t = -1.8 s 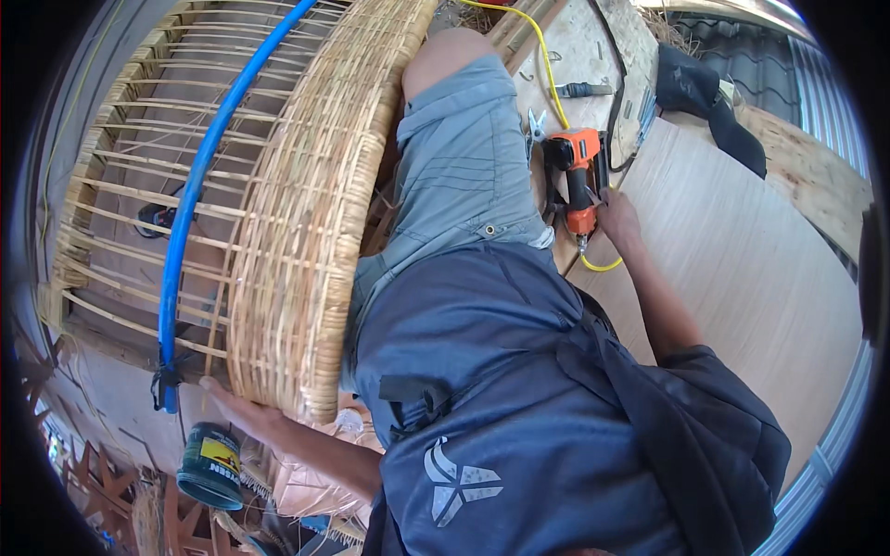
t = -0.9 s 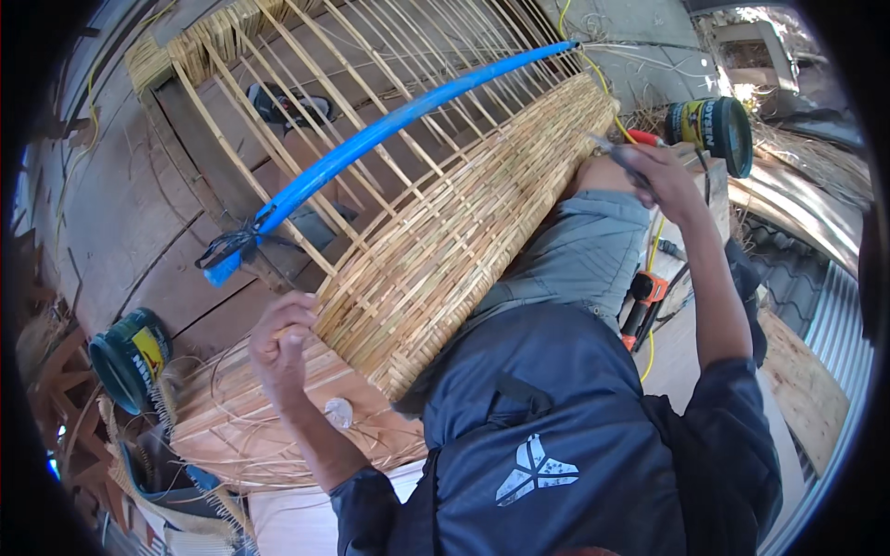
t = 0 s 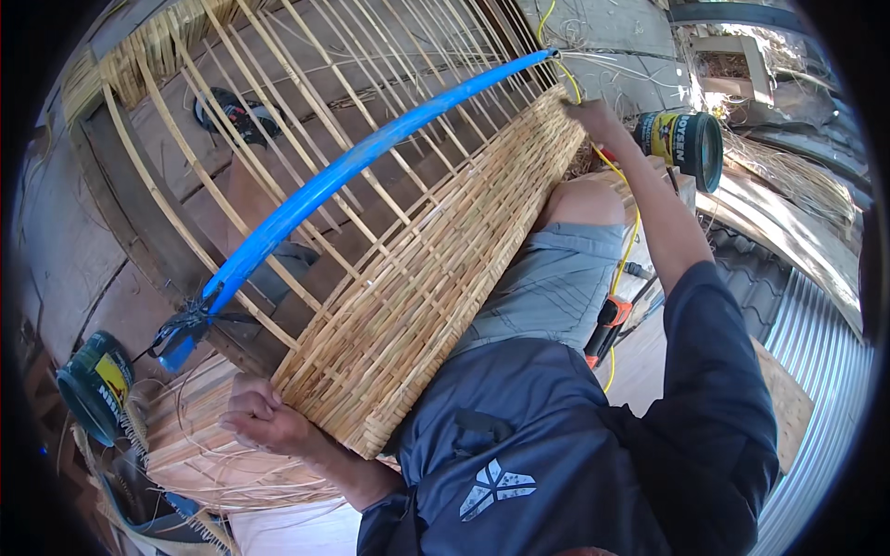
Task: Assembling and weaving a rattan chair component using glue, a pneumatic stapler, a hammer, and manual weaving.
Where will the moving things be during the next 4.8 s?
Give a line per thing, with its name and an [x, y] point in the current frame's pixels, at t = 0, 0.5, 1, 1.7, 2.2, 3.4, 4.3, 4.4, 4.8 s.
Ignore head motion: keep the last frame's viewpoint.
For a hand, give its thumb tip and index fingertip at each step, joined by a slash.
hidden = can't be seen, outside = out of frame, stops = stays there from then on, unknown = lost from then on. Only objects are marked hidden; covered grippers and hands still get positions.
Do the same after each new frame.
woven rattan chair frame with blue pipe: [403, 208] [392, 237] [363, 265] [336, 299] [313, 322] [345, 337] [324, 348] stops
curved knife with dark handle: [570, 103] [534, 104] [485, 141] [424, 239] [358, 322] [370, 299] [324, 346] [321, 346] [323, 353]
thin rattan strip: [288, 361] [294, 384] [276, 394] [267, 406] [262, 417] [281, 442] [273, 443] stops
left hand: [218, 421]/[261, 413] [240, 441]/[276, 417] [221, 439]/[260, 420] [217, 435]/[253, 428] [216, 438]/[257, 428] [223, 454]/[261, 439] [220, 449]/[261, 435] [220, 447]/[260, 435] [228, 449]/[259, 432]
right hand: [574, 122]/[576, 118] [557, 100]/[549, 109] [511, 131]/[526, 153] [444, 219]/[462, 220] [374, 315]/[399, 307] [348, 339]/[352, 322] [333, 358]/[325, 341] stops

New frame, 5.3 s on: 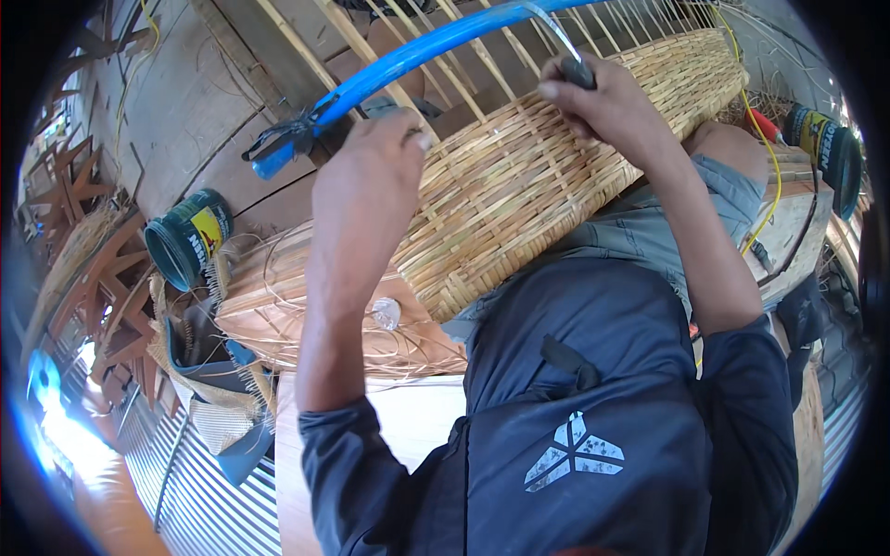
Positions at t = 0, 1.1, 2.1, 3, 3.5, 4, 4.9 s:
woven rattan chair frame with blue pipe: [508, 104] [511, 93] [498, 102] [512, 114] [500, 102] [559, 55] [512, 96]
curved knife with dark handle: [570, 58] [641, 76] [611, 71] [409, 178] [690, 78] [755, 308] [684, 205]
thin rattan strip: hidden [408, 247] [365, 196] [363, 229] [384, 202] [407, 173] [359, 219]
left hand: [410, 139]/[406, 114] [604, 494]/[646, 489] [329, 215]/[350, 230] [334, 250]/[347, 250] [348, 226]/[359, 225] [404, 203]/[388, 191] [385, 300]/[397, 288]
right hand: [543, 86]/[549, 94] [638, 103]/[633, 81] [625, 88]/[607, 69] [427, 206]/[426, 178] [699, 108]/[685, 98] [752, 299]/[753, 303] [694, 214]/[678, 203]

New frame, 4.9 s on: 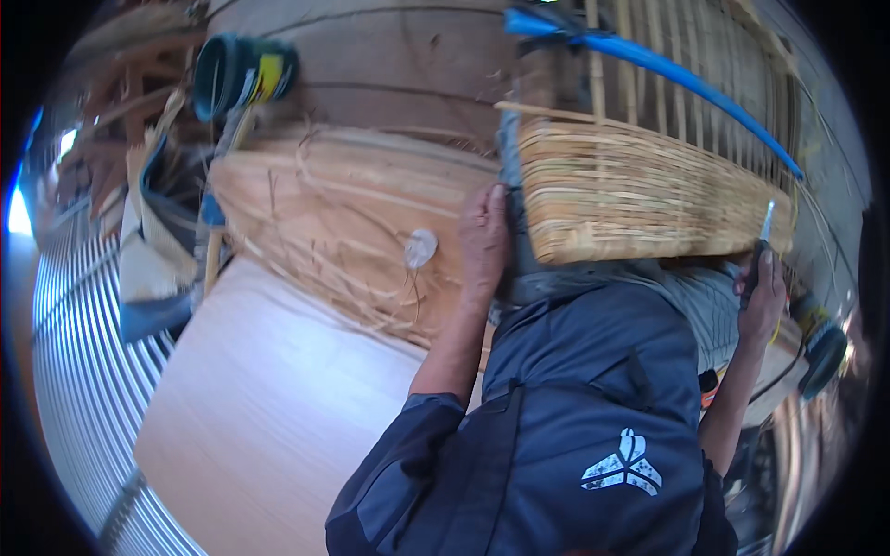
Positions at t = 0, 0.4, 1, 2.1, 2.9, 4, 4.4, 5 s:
small clear glue cup: [420, 247] [420, 247] [468, 215] [605, 175] [539, 173] [439, 238] stops
thin glue applicator stick: [414, 282] hidden hidden [623, 184] [616, 189] [610, 92] [579, 98] [558, 105]
thin rattan strip: [528, 110] [528, 110] [528, 110] [528, 110] [528, 110] [538, 102] [545, 132] [543, 131]
left hand: [493, 192]/[500, 193] [442, 256]/[408, 250] [513, 249]/[474, 209] [636, 210]/[650, 160] [582, 210]/[561, 159] [524, 105]/[528, 101] [530, 146]/[532, 135] [535, 164]/[532, 135]
right hand: [768, 254]/[755, 247] [791, 314]/[789, 311] [781, 352]/[788, 349] [701, 223]/[699, 214] [693, 211]/[679, 198] [635, 102]/[620, 91] [608, 93]/[591, 81] [593, 97]/[572, 88]

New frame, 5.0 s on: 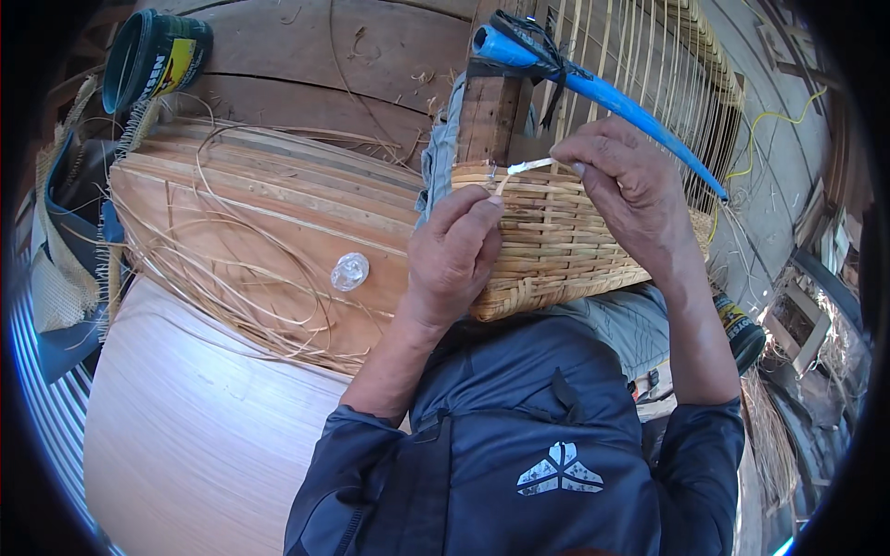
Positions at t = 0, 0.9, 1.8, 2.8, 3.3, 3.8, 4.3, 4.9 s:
thin glue applicator stick: [535, 164] [538, 167] [344, 314] [336, 295] [334, 288] stops
thin rattan strip: [502, 185] [511, 195] [491, 197] [565, 158] [572, 167] [557, 158] [546, 159] [529, 151]
left hand: [487, 227]/[496, 201] [490, 236]/[515, 214] [353, 314]/[355, 301] [507, 149]/[491, 136] [496, 136]/[493, 148] [483, 130]/[489, 146] [476, 135]/[488, 157] [463, 138]/[472, 163]
right hand: [585, 167]/[563, 151] [580, 174]/[558, 157] [567, 329]/[570, 289] [615, 394]/[629, 403] [625, 399]/[631, 400] [612, 193]/[597, 162] [616, 191]/[597, 163] [557, 175]/[538, 149]

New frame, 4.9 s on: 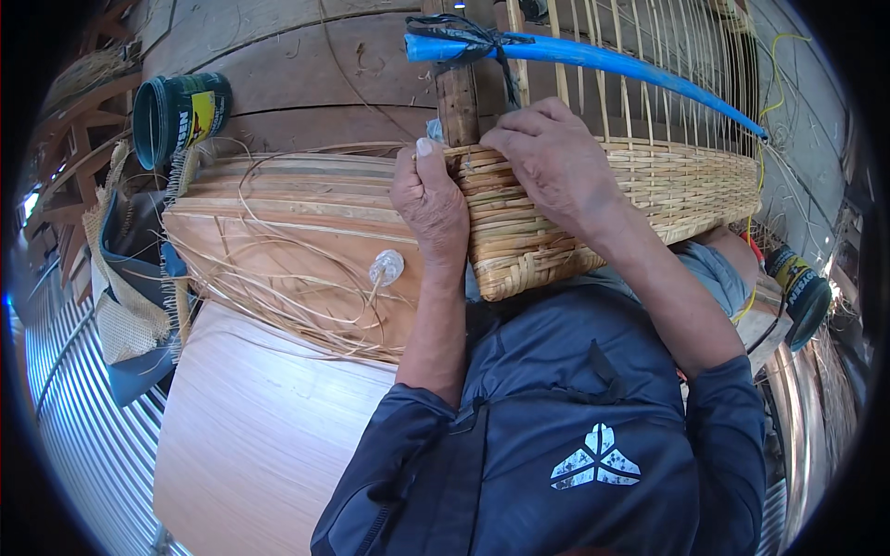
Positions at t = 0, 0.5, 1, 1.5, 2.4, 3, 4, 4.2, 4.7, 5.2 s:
woven rattan chair frame with blue pipe: [598, 132] [609, 143] [590, 104] [599, 128] [598, 121] [602, 119] [603, 132] [605, 134] [642, 103] [667, 107]
orange pneumatic stapler: hidden hidden [678, 353] [698, 358] [632, 181] [610, 176] [717, 212] [800, 303] [683, 381] [667, 364]
thin rattan strip: [459, 150] [505, 149] [489, 153] [468, 159] [413, 171] [414, 169] [445, 168] [458, 162] hidden hidden
left hand: [425, 146]/[441, 165] [463, 154]/[466, 153] [467, 131]/[473, 140] [427, 149]/[448, 163] [421, 159]/[437, 166] [428, 158]/[441, 164] [429, 158]/[440, 164] [433, 154]/[447, 158] [558, 121]/[512, 86] [575, 122]/[523, 94]
right hand: [518, 157]/[492, 137] [728, 200]/[734, 177] [676, 355]/[682, 360] [680, 370]/[681, 374] [597, 269]/[596, 214] [566, 250]/[581, 192] [674, 294]/[681, 264] [788, 356]/[779, 334] [687, 380]/[696, 377] [713, 366]/[711, 366]

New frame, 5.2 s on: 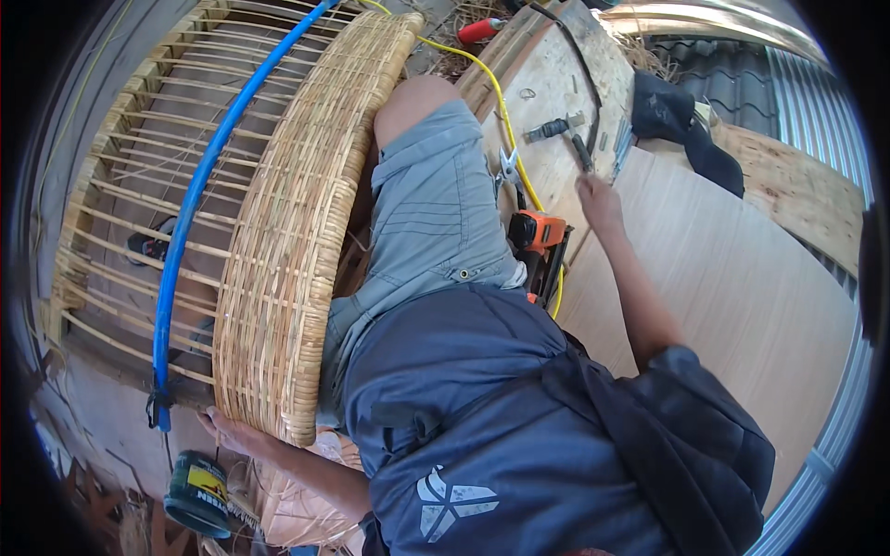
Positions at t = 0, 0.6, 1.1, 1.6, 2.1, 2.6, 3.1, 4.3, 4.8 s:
woven rattan chair frame with blue pipe: [250, 188] [252, 184] [228, 302] [220, 411] [218, 414] [220, 410] [210, 403] [221, 407] [228, 417]
black utility cutter: [553, 128] [557, 126] [582, 115] [300, 211] [252, 382] [255, 384] [244, 407] [236, 395] [484, 76]
thin rattan strip: hidden hidden hidden [239, 465] [235, 462] [235, 459] hidden [217, 503] hidden
left hand: [209, 412]/[204, 406] [217, 413]/[212, 405] [237, 445]/[230, 439] [241, 469]/[238, 464] [236, 463]/[233, 458] [235, 459]/[233, 455] [234, 457]/[230, 456] [229, 503]/[235, 502] [236, 470]/[239, 453]
right hand: [580, 183]/[583, 182] [555, 140]/[550, 124] [575, 134]/[570, 119] [287, 333]/[282, 312] [238, 452]/[240, 429] [242, 448]/[241, 426] [238, 449]/[239, 431] [252, 457]/[247, 435] [465, 153]/[472, 138]

